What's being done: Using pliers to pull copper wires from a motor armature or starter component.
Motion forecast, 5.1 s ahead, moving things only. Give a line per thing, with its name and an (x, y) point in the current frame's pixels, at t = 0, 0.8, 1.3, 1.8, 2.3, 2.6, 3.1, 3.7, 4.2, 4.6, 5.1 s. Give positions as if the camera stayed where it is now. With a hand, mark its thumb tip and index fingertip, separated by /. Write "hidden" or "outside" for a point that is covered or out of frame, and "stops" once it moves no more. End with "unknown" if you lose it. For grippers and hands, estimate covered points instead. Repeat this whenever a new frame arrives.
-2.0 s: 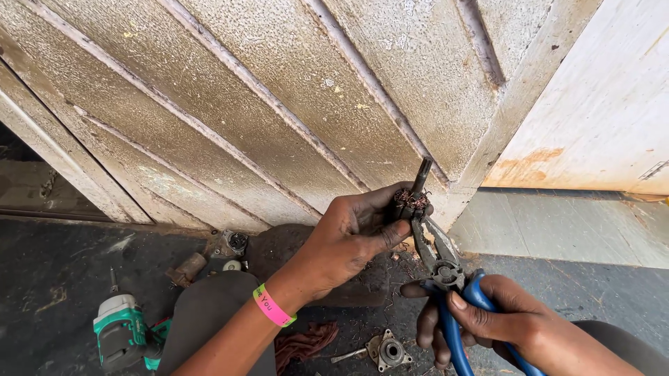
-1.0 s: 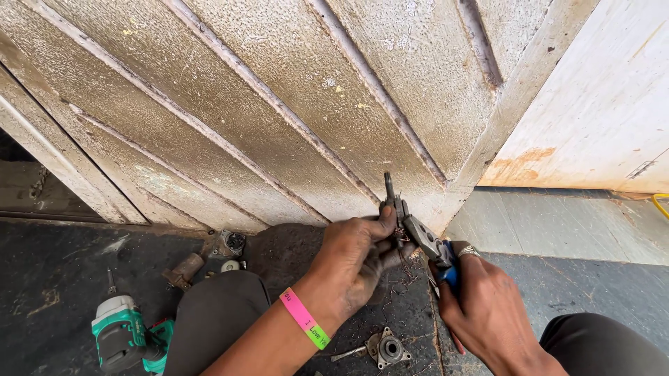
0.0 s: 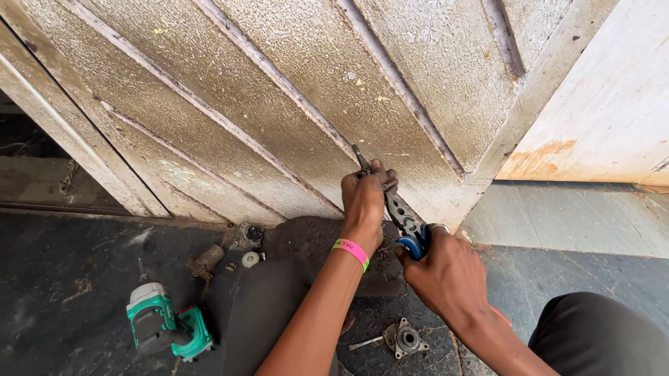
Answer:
motor armature with copper windings: (370, 173) (417, 178) (432, 201) (437, 215) (436, 218) (426, 209) (428, 210) (424, 228) (412, 240) (409, 218) (376, 190)
blue-handled pliers: (413, 230) (468, 260) (464, 250) (482, 254) (477, 256) (478, 258) (477, 258) (478, 260) (486, 289) (480, 273) (474, 255)
left hand: (384, 174)/(387, 175) (437, 197)/(441, 168) (456, 228)/(459, 179) (444, 230)/(465, 200) (417, 232)/(454, 176) (414, 227)/(445, 179) (418, 229)/(448, 178) (402, 199)/(484, 193) (400, 222)/(472, 204) (389, 190)/(476, 184) (353, 148)/(425, 154)
right hand: (402, 251)/(427, 255) (474, 294)/(456, 287) (457, 266)/(443, 282) (471, 259)/(472, 269) (472, 266)/(467, 273) (471, 264)/(473, 275) (471, 265)/(461, 271) (466, 261)/(456, 270) (489, 254)/(463, 255) (473, 260)/(471, 273) (462, 264)/(470, 277)

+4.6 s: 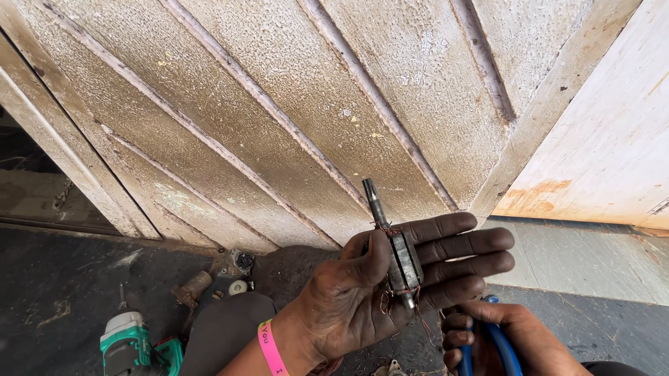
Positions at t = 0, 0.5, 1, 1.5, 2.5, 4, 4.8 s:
motor armature with copper windings: (398, 259) (370, 223) (365, 220) (383, 234) (421, 248) (442, 251) (440, 253)
blue-handled pliers: (476, 311) (469, 292) (470, 291) (476, 281) (509, 238) stops
left hand: (378, 231)/(468, 227) (348, 181)/(419, 190) (343, 178)/(417, 189) (379, 195)/(432, 198) (421, 226)/(444, 237) (437, 234)/(456, 255) (435, 240)/(454, 257)
right hand: (469, 298)/(466, 311) (457, 301)/(465, 316) (462, 298)/(466, 310) (451, 291)/(455, 307) (447, 268)/(461, 249) (464, 264)/(465, 258) (466, 270)/(467, 261)

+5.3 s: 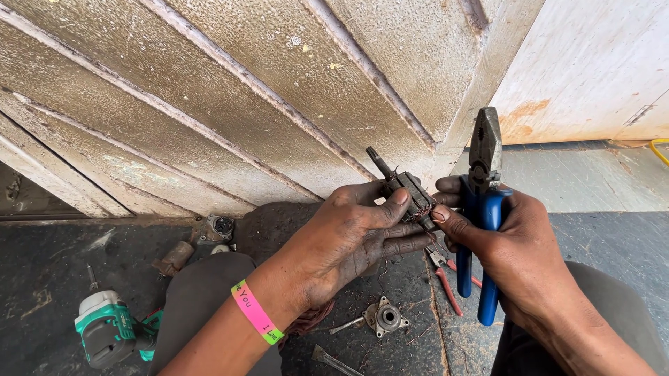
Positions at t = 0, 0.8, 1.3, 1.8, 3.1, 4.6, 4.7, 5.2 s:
motor armature with copper windings: (409, 196) (411, 191) (405, 179) (384, 155) (378, 159) (428, 239) (386, 210) (341, 209)
blue-handled pliers: (482, 173) (510, 184) (502, 182) (434, 253) (427, 256) (500, 254) (493, 230) (494, 268)
left hand: (407, 198)/(418, 201) (401, 203)/(435, 160) (381, 204)/(401, 175) (380, 164)/(401, 128) (373, 185)/(391, 132) (413, 249)/(435, 236) (399, 228)/(410, 209) (386, 230)/(367, 226)
right hand: (438, 215)/(440, 200) (445, 221)/(458, 191) (455, 213)/(452, 192) (443, 278)/(380, 292) (440, 277)/(382, 300) (493, 279)/(465, 274) (485, 254)/(440, 253) (613, 230)/(573, 236)

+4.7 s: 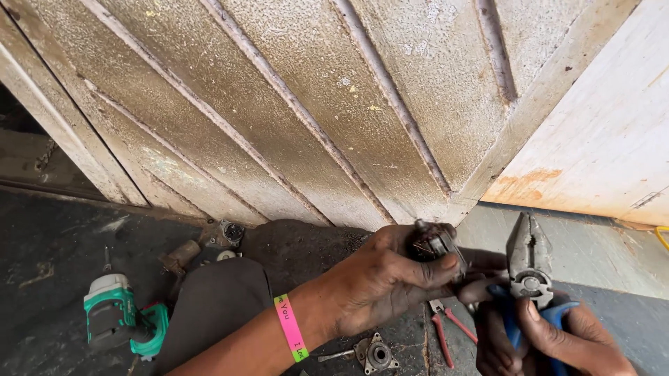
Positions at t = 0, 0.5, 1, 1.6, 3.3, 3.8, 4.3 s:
motor armature with copper windings: (436, 247) (394, 238) (414, 262) (410, 282) (417, 303) (422, 309) (415, 283)
blue-handled pliers: (531, 285) (511, 323) (497, 337) (474, 361) hidden hidden hidden
left hand: (449, 266)/(458, 250) (439, 265)/(415, 258) (421, 291)/(431, 279) (413, 305)/(432, 287) (435, 325)/(453, 315) (437, 335)/(456, 321) (457, 322)/(467, 301)
right hand: (521, 306)/(473, 297) (639, 307)/(596, 306) unknown

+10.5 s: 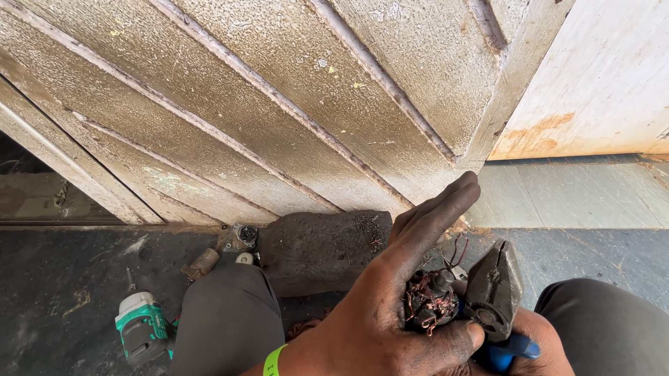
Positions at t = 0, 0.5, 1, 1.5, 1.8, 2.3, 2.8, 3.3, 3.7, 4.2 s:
motor armature with copper windings: (431, 299) (430, 310) (437, 308) (436, 281) (439, 271) (430, 271) (427, 269) (426, 268) (426, 268) (416, 264)
blue-handled pliers: hidden (487, 321) (492, 301) (482, 281) (481, 273) (471, 268) (469, 267) (468, 267) (465, 267) (463, 273)
left hand: (468, 341)/(467, 197) (471, 349)/(473, 198) (473, 349)/(470, 200) (414, 286)/(447, 208) (405, 258)/(439, 235) (412, 240)/(432, 248) (414, 238)/(427, 250) (414, 240)/(423, 231) (408, 240)/(424, 219) (418, 225)/(433, 245)

